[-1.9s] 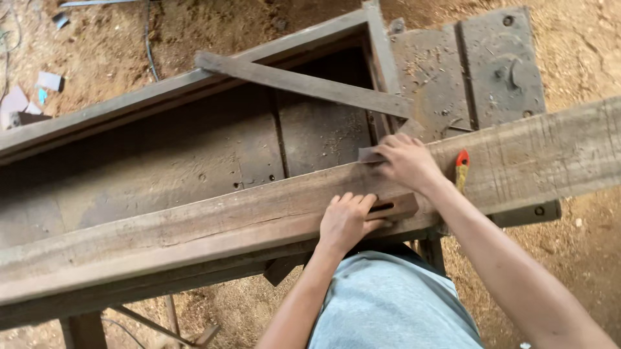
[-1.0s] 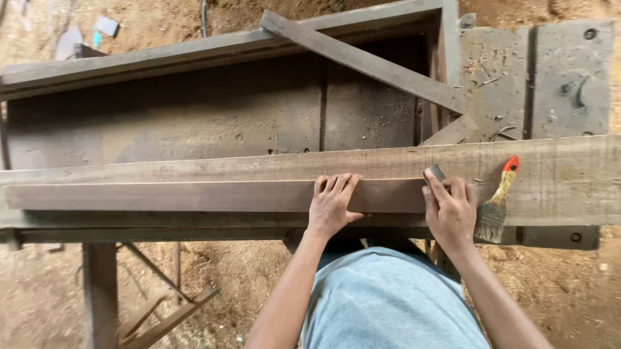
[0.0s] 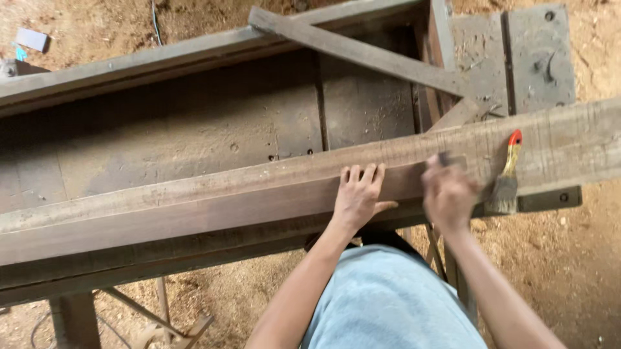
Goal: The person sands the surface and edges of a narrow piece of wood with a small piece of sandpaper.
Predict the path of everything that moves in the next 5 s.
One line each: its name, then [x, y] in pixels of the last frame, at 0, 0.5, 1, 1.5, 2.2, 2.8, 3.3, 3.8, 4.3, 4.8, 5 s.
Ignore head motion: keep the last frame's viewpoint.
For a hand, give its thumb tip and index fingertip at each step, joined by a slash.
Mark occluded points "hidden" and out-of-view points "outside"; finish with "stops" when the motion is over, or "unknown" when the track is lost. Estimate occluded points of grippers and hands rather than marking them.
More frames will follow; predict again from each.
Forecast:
long narrow wooden strip: [228, 210] [236, 199] [225, 199] [234, 206] [239, 198] [240, 198] [241, 197] [240, 205] [241, 210] stops
small dark sandpaper piece: [441, 161] [426, 160] [423, 154] [466, 151] [462, 154] [436, 157] [451, 156] [419, 174] [433, 184] [472, 179] [434, 182]
left hand: [400, 203]/[384, 156] [407, 185]/[386, 151] [373, 187]/[363, 163] [388, 193]/[366, 176] [393, 189]/[364, 169] [377, 190]/[367, 173] [383, 189]/[366, 172] [378, 192]/[370, 174] [374, 201]/[373, 181] [379, 204]/[378, 178] [375, 201]/[378, 177]
right hand: [426, 164]/[423, 152] [404, 186]/[423, 146] [400, 184]/[422, 140] [427, 174]/[466, 136] [451, 168]/[459, 153] [426, 174]/[426, 155] [435, 177]/[440, 157] [413, 186]/[427, 160] [418, 202]/[434, 173] [435, 194]/[454, 167] [420, 198]/[427, 175]

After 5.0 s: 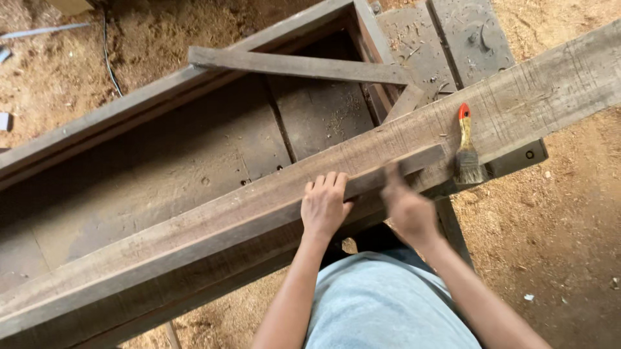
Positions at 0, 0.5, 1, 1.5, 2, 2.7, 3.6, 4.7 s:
long narrow wooden strip: [213, 242] [201, 246] [217, 239] [217, 240] [234, 230] [232, 241] [221, 247] [212, 245]
small dark sandpaper piece: [393, 172] [403, 162] [370, 163] [363, 167] [375, 161] [392, 163] [351, 175] [343, 186]
left hand: [348, 203]/[343, 179] [324, 214]/[309, 187] [316, 215]/[310, 191] [319, 216]/[310, 192] [304, 216]/[274, 206] [328, 213]/[293, 205] [315, 217]/[283, 210] [328, 195]/[329, 178]
right hand: [385, 190]/[385, 167] [400, 181]/[398, 159] [354, 192]/[360, 154] [352, 194]/[362, 159] [359, 195]/[365, 153] [396, 187]/[376, 145] [354, 208]/[335, 167] [346, 220]/[332, 168]

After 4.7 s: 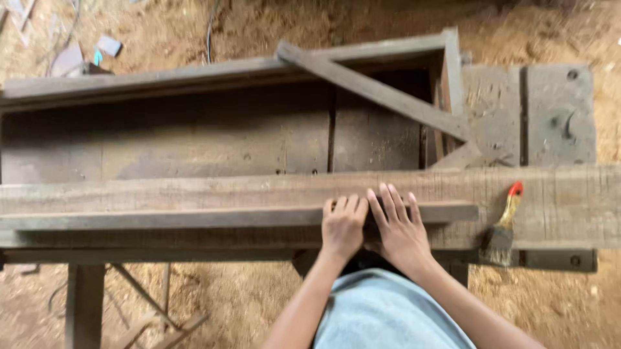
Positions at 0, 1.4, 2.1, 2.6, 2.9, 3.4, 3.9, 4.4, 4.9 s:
long narrow wooden strip: [238, 218] [213, 229] [213, 227] [212, 225] [216, 226] [219, 227] [229, 225] stops
small dark sandpaper piece: [375, 213] [329, 231] hidden hidden hidden hidden [369, 242] [388, 234] [373, 232]
left hand: [357, 216]/[364, 201] [312, 239]/[312, 212] [354, 251]/[349, 208] [408, 241]/[404, 209] [443, 237]/[441, 207] [452, 240]/[451, 216] [355, 222]/[346, 202] [367, 225]/[352, 213] [354, 222]/[349, 210]
right hand: [365, 246]/[370, 192] [328, 265]/[335, 203] [346, 266]/[344, 212] [375, 243]/[361, 212] [391, 244]/[377, 209] [449, 212]/[438, 184] [369, 264]/[357, 219] [395, 271]/[390, 216] [375, 269]/[365, 208]

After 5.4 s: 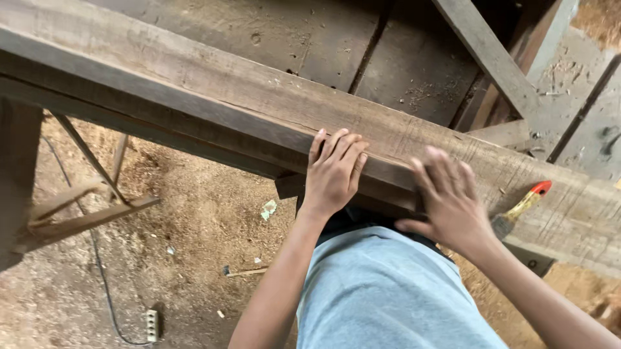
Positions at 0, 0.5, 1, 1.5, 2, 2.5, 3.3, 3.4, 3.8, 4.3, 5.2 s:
long narrow wooden strip: [209, 111] [212, 112] [200, 106] [201, 106] [189, 107] [177, 91] [181, 88] [181, 86] [177, 87] [185, 101] [212, 108]
small dark sandpaper piece: [423, 192] [429, 187] [374, 172] [341, 151] [324, 157] [368, 154] [373, 154] [370, 152] [375, 153] [400, 169] [433, 189]
left hand: [364, 156]/[364, 145] [365, 153]/[364, 147] [352, 152]/[348, 127] [305, 133]/[303, 122] [302, 126]/[291, 133] [305, 112]/[290, 125] [307, 108]/[292, 120] [308, 109]/[292, 122] [304, 113]/[291, 122] [307, 123]/[303, 121] [332, 132]/[318, 139]
right hand: [382, 224]/[402, 151] [386, 225]/[405, 150] [362, 215]/[379, 145] [312, 196]/[341, 131] [300, 185]/[348, 134] [323, 155]/[378, 117] [344, 147]/[385, 128] [334, 151]/[372, 129] [355, 157]/[386, 136] [373, 182]/[396, 165] [400, 197]/[414, 182]

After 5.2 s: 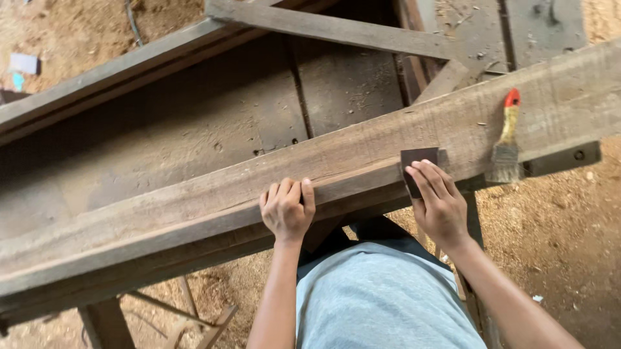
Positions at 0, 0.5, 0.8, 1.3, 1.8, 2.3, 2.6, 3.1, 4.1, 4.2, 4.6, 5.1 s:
small dark sandpaper piece: [418, 164] [373, 170] [397, 159] [437, 146] [380, 165] [388, 162] [390, 166] [406, 163] [413, 159] [439, 140] [412, 162] [434, 148]
left hand: [305, 179]/[301, 189] [305, 178]/[301, 188] [305, 178]/[302, 187] [362, 177]/[353, 172] [354, 172]/[349, 172] [357, 177]/[349, 171] [354, 173]/[350, 170] [383, 170]/[369, 164] stops
right hand: [397, 188]/[399, 169] [392, 187]/[382, 177] [397, 182]/[390, 171] [412, 171]/[410, 159] [396, 178]/[385, 170] [395, 183]/[390, 170] [402, 179]/[395, 168] [412, 179]/[405, 167] [420, 164]/[411, 164] [420, 160]/[413, 160] [420, 170]/[409, 168] [425, 169]/[422, 160]

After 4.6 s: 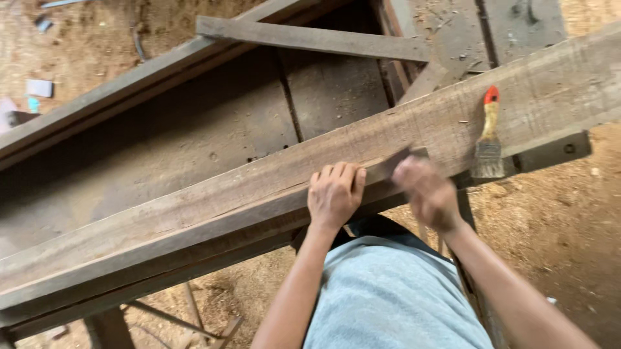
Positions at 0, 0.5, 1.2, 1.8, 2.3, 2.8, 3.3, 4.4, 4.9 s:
long narrow wooden strip: [204, 231] [206, 230] [200, 232] [187, 238] stops
small dark sandpaper piece: [396, 162] [416, 147] [372, 173] [347, 175] [326, 186] [330, 190] [315, 192] [323, 181] [330, 175]
left hand: [364, 171]/[356, 172] [367, 171]/[356, 171] [352, 177]/[346, 170] [299, 205]/[292, 189] [302, 213]/[297, 188] [295, 221]/[297, 190] stops
right hand: [404, 169]/[394, 167] [408, 168]/[405, 159] [386, 190]/[379, 184] [340, 193]/[338, 181] [318, 200]/[318, 188] [317, 214]/[320, 195] [310, 207]/[310, 193] [297, 206]/[321, 163] [290, 202]/[313, 161]

